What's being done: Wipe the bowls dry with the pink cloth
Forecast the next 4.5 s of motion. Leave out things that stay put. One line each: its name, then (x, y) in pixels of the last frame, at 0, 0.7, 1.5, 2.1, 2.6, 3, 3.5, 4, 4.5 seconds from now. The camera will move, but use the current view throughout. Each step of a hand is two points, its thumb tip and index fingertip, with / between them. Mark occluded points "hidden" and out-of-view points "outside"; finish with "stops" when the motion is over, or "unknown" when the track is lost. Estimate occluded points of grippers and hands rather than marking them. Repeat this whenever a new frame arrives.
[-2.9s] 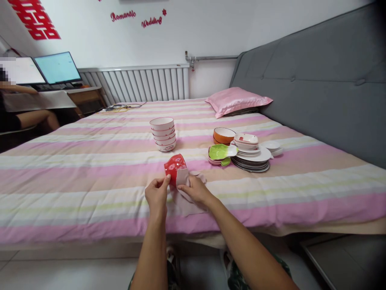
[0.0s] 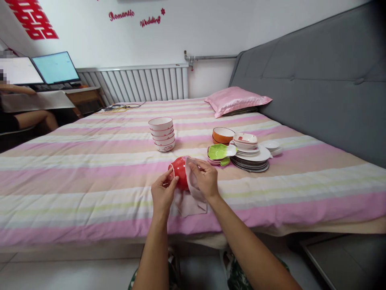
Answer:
right hand: (190, 164)/(188, 160) (191, 166)/(198, 161) (185, 168)/(186, 173) (180, 175)/(182, 172) (176, 182)/(180, 178) (178, 188)/(181, 184) (184, 174)/(184, 172) (180, 183)/(181, 178) (180, 191)/(182, 185)

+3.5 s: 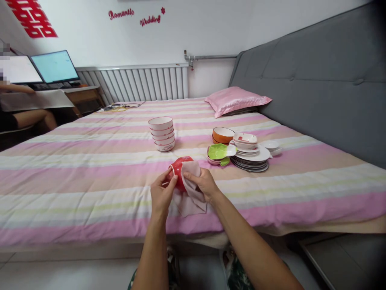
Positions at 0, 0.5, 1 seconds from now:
right hand: (184, 174)/(184, 172) (180, 183)/(180, 178) (179, 191)/(182, 185)

